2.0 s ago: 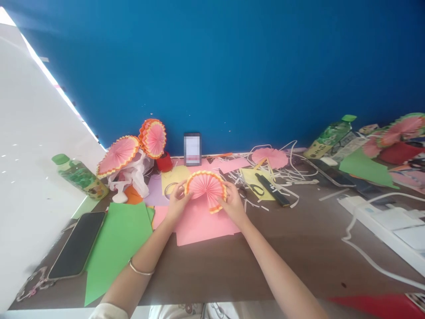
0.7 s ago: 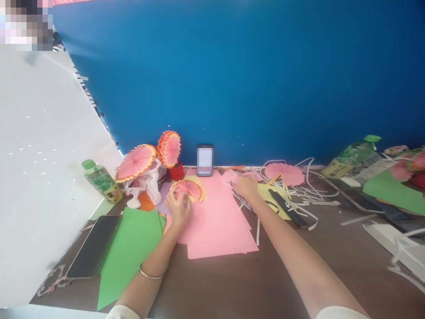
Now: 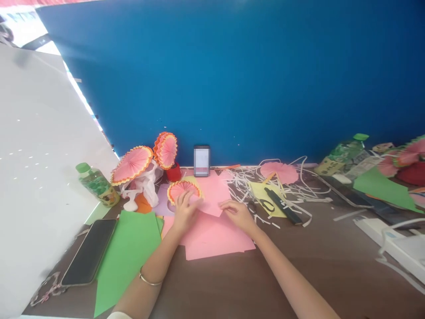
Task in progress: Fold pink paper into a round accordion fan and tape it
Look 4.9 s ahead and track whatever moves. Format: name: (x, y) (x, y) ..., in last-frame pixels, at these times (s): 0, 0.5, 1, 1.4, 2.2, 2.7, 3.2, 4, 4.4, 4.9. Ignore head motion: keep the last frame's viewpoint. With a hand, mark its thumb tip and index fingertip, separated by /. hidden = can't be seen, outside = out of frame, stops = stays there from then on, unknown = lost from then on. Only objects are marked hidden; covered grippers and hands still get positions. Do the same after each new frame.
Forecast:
pink paper strip: (211, 208) (216, 218) (211, 220) (209, 213) (208, 212) (209, 210) (209, 210) (211, 218) stops
left hand: (194, 207)/(201, 200) (207, 220)/(210, 221) (199, 222)/(201, 224) (193, 215)/(193, 219) (192, 210)/(192, 211) (191, 208)/(192, 205) (190, 207)/(192, 209) (205, 219)/(206, 220) (204, 219)/(205, 225) (205, 217)/(205, 224)
right hand: (226, 208)/(221, 210) (222, 218)/(217, 219) (220, 221)/(218, 224) (221, 216)/(221, 220) (220, 212)/(222, 213) (222, 209)/(222, 206) (223, 208)/(225, 211) (219, 215)/(221, 220) (219, 212)/(221, 210) (216, 215)/(215, 213)

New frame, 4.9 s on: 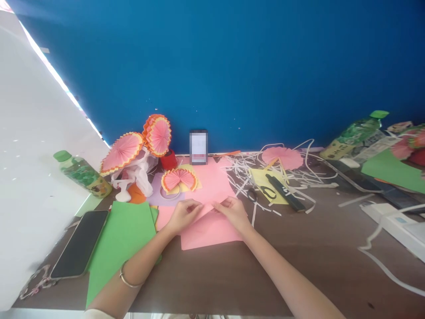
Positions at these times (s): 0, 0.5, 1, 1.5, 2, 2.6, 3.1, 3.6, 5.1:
pink paper strip: (207, 210) (208, 208) (209, 208) (208, 215) (204, 220) (206, 220) (204, 216) (203, 210) (191, 204)
left hand: (202, 206)/(202, 213) (201, 206)/(202, 212) (201, 207)/(201, 214) (203, 211)/(205, 216) (204, 209)/(206, 213) (204, 207)/(206, 210) (201, 203)/(202, 204) (199, 201)/(200, 204) (184, 191)/(187, 191)
right hand: (213, 203)/(213, 201) (217, 199)/(217, 203) (220, 197)/(221, 200) (222, 195)/(221, 196) (212, 204)/(215, 208) (210, 205)/(212, 211) (206, 208)/(208, 211) (205, 210)/(207, 215) (207, 214)/(210, 221)

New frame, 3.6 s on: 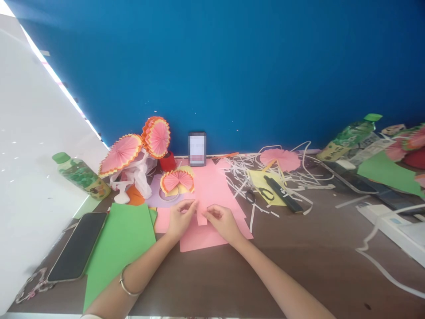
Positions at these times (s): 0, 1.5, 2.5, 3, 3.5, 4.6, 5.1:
pink paper strip: (201, 212) (190, 205) (203, 202) stops
left hand: (197, 202)/(199, 205) (182, 193)/(186, 193) (186, 196)/(186, 198) (189, 200)/(189, 197) (194, 206)/(195, 203) (188, 201)/(189, 199) (197, 204)/(193, 196)
right hand: (203, 211)/(206, 217) (206, 215)/(209, 223) (221, 198)/(223, 201) (216, 204)/(217, 201) (217, 204)/(216, 200) (217, 207)/(217, 207) (214, 209)/(211, 211)

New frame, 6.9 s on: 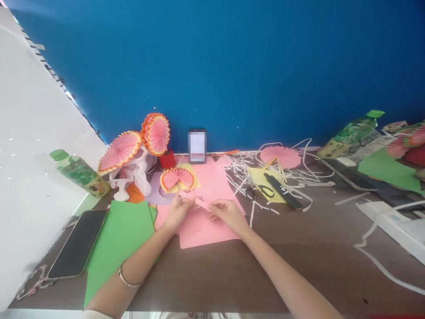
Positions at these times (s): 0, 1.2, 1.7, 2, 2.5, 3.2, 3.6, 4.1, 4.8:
pink paper strip: (201, 203) (201, 203) (201, 202) (201, 203) (201, 203) (201, 204) (197, 202) (194, 199) (205, 216)
left hand: (194, 198)/(189, 192) (191, 195)/(195, 195) (187, 192)/(193, 194) (188, 192)/(193, 194) (194, 196)/(196, 195) (201, 203)/(200, 203) (200, 201)/(199, 199) (199, 199)/(199, 198) (209, 212)/(203, 198)

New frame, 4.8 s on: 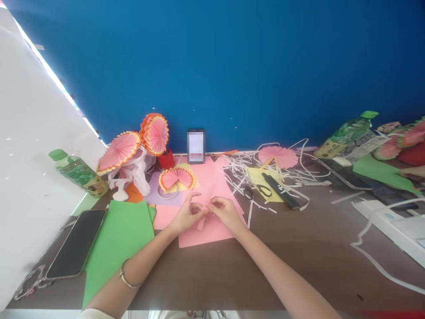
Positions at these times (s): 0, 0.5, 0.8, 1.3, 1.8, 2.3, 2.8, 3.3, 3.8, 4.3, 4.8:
pink paper strip: (204, 215) (208, 205) (209, 204) (211, 204) (212, 203) (209, 204) (204, 204) stops
left hand: (208, 211)/(202, 197) (206, 208)/(200, 199) (205, 209)/(201, 200) (204, 208)/(199, 202) (200, 207)/(195, 200) (196, 205)/(193, 202) (187, 204)/(194, 203) (192, 207)/(198, 208) (192, 204)/(197, 201) (189, 203)/(197, 202) (194, 207)/(199, 207)
right hand: (206, 203)/(208, 209) (213, 197)/(213, 201) (216, 195)/(217, 201) (222, 192)/(224, 199) (227, 189)/(227, 191) (219, 195)/(222, 194) (211, 207)/(210, 203) (209, 208)/(205, 209) (210, 206)/(207, 207) (210, 208)/(208, 207) (213, 208)/(211, 209)

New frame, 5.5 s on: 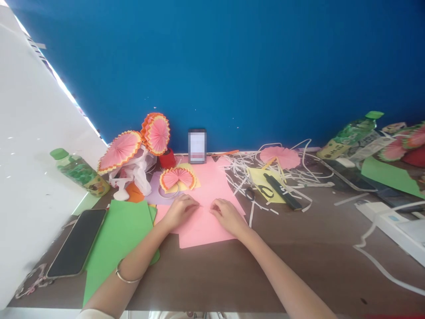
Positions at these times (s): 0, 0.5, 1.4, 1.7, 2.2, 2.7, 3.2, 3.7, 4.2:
left hand: (196, 207)/(200, 207) (194, 207)/(197, 209) (188, 208)/(189, 212) (187, 210)/(189, 215) (190, 215)/(196, 210) (190, 215)/(194, 211) (190, 215)/(193, 213) (201, 219)/(204, 210) (201, 219)/(204, 211)
right hand: (213, 209)/(212, 212) (212, 208)/(209, 212) (215, 210)/(212, 215) (216, 211)/(212, 217) (223, 210)/(215, 214) (222, 208)/(216, 212) (222, 208)/(219, 216) (227, 208)/(220, 213) (228, 210)/(224, 215)

